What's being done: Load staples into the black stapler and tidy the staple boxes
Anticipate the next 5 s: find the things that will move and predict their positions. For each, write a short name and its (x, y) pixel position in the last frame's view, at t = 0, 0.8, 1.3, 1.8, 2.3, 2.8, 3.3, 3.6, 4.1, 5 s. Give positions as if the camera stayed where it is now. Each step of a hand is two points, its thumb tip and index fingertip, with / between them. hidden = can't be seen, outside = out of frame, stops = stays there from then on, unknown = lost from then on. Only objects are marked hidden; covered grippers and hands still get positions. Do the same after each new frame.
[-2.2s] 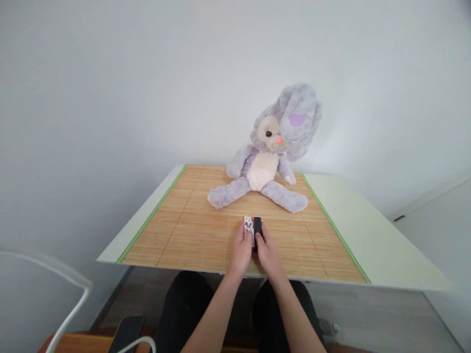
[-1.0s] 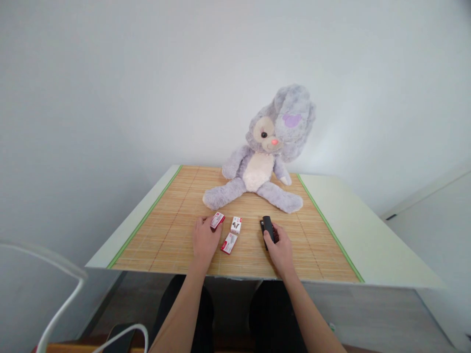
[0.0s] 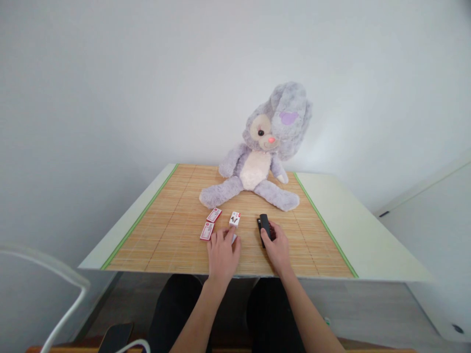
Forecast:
black stapler: (265, 228) (247, 230) (232, 231) (249, 234) stops
red and white staple box: (230, 237) (243, 251) (242, 251) (242, 251) (244, 250) (242, 250) (241, 250) (233, 251) (231, 251) (228, 251)
left hand: (238, 239)/(239, 228) (245, 255)/(245, 238) (236, 256)/(236, 239) (236, 260)/(235, 237) (235, 261)/(239, 250) (233, 257)/(235, 247) (228, 257)/(228, 245) (231, 258)/(227, 240) (231, 258)/(227, 241) (229, 258)/(228, 247)
right hand: (266, 229)/(267, 222) (251, 234)/(248, 226) (227, 235)/(229, 230) (275, 231)/(273, 229) (256, 246)/(254, 253) (250, 255)/(253, 244) (249, 258)/(248, 243) (238, 241)/(237, 236) (231, 233)/(229, 234) (236, 251)/(234, 254)

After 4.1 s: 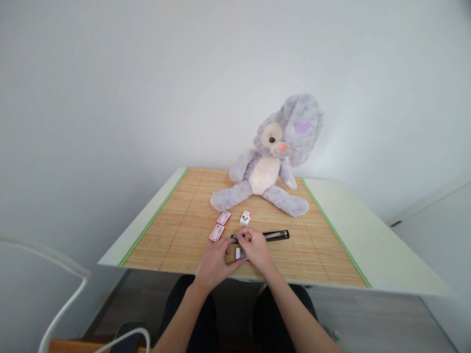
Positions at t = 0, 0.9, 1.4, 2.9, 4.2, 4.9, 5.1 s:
black stapler: (263, 236) (263, 236) (263, 236) (260, 235) (243, 237) (251, 236) (251, 235)
red and white staple box: (241, 254) (238, 254) (247, 253) (244, 254) (243, 253) (225, 239) (226, 239)
left hand: (240, 261)/(237, 244) (239, 261)/(238, 250) (239, 261)/(237, 251) (240, 262)/(240, 242) (241, 262)/(241, 246) (226, 245)/(222, 240) (228, 241)/(220, 230)
right hand: (241, 236)/(239, 237) (245, 254)/(244, 257) (253, 259)/(252, 252) (280, 236)/(278, 232) (241, 242)/(241, 236) (254, 241)/(257, 239) (254, 242)/(256, 238)

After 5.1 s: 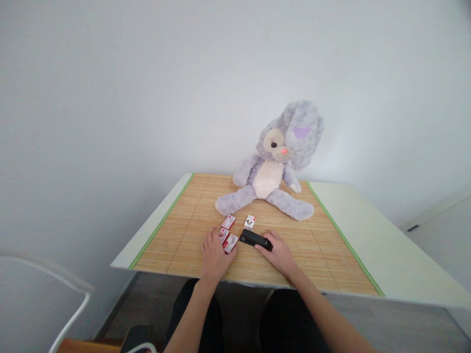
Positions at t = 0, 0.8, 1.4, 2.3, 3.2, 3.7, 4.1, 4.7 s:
red and white staple box: (230, 243) (230, 240) (230, 239) (234, 239) (233, 239) (232, 239) (217, 240) (202, 242)
red and white staple box: (228, 223) (228, 223) (228, 223) (228, 224) (228, 224) (230, 221) (214, 224) (199, 226)
left hand: (233, 245)/(225, 234) (234, 240)/(228, 225) (233, 240)/(228, 226) (241, 250)/(244, 242) (238, 247)/(244, 240) (237, 237)/(236, 220) (221, 238)/(218, 229) (206, 239)/(202, 230)
right hand: (259, 246)/(261, 243) (259, 246)/(260, 241) (259, 246)/(259, 240) (248, 242)/(248, 233) stops

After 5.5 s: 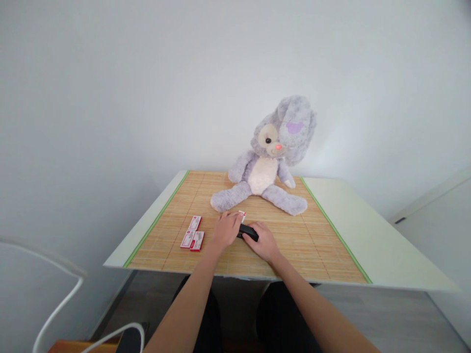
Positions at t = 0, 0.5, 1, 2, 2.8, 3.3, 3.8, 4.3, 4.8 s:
black stapler: (248, 232) (247, 233) (247, 232) (212, 235) (207, 234) stops
small white box with black print: (241, 217) (208, 222) (203, 224) (204, 223) (201, 222) stops
left hand: (243, 217)/(246, 217) (206, 223)/(211, 221) (200, 229)/(199, 219) (202, 229)/(204, 220) (200, 229)/(202, 220) (200, 229)/(202, 220) (199, 229)/(201, 219) (253, 236)/(249, 222) unknown
right hand: (246, 235)/(247, 230) (246, 235)/(247, 230) (246, 234)/(247, 231) (208, 253)/(213, 240) (205, 254)/(209, 236) (205, 254)/(209, 235) (259, 238)/(258, 223) (260, 237)/(268, 220) unknown

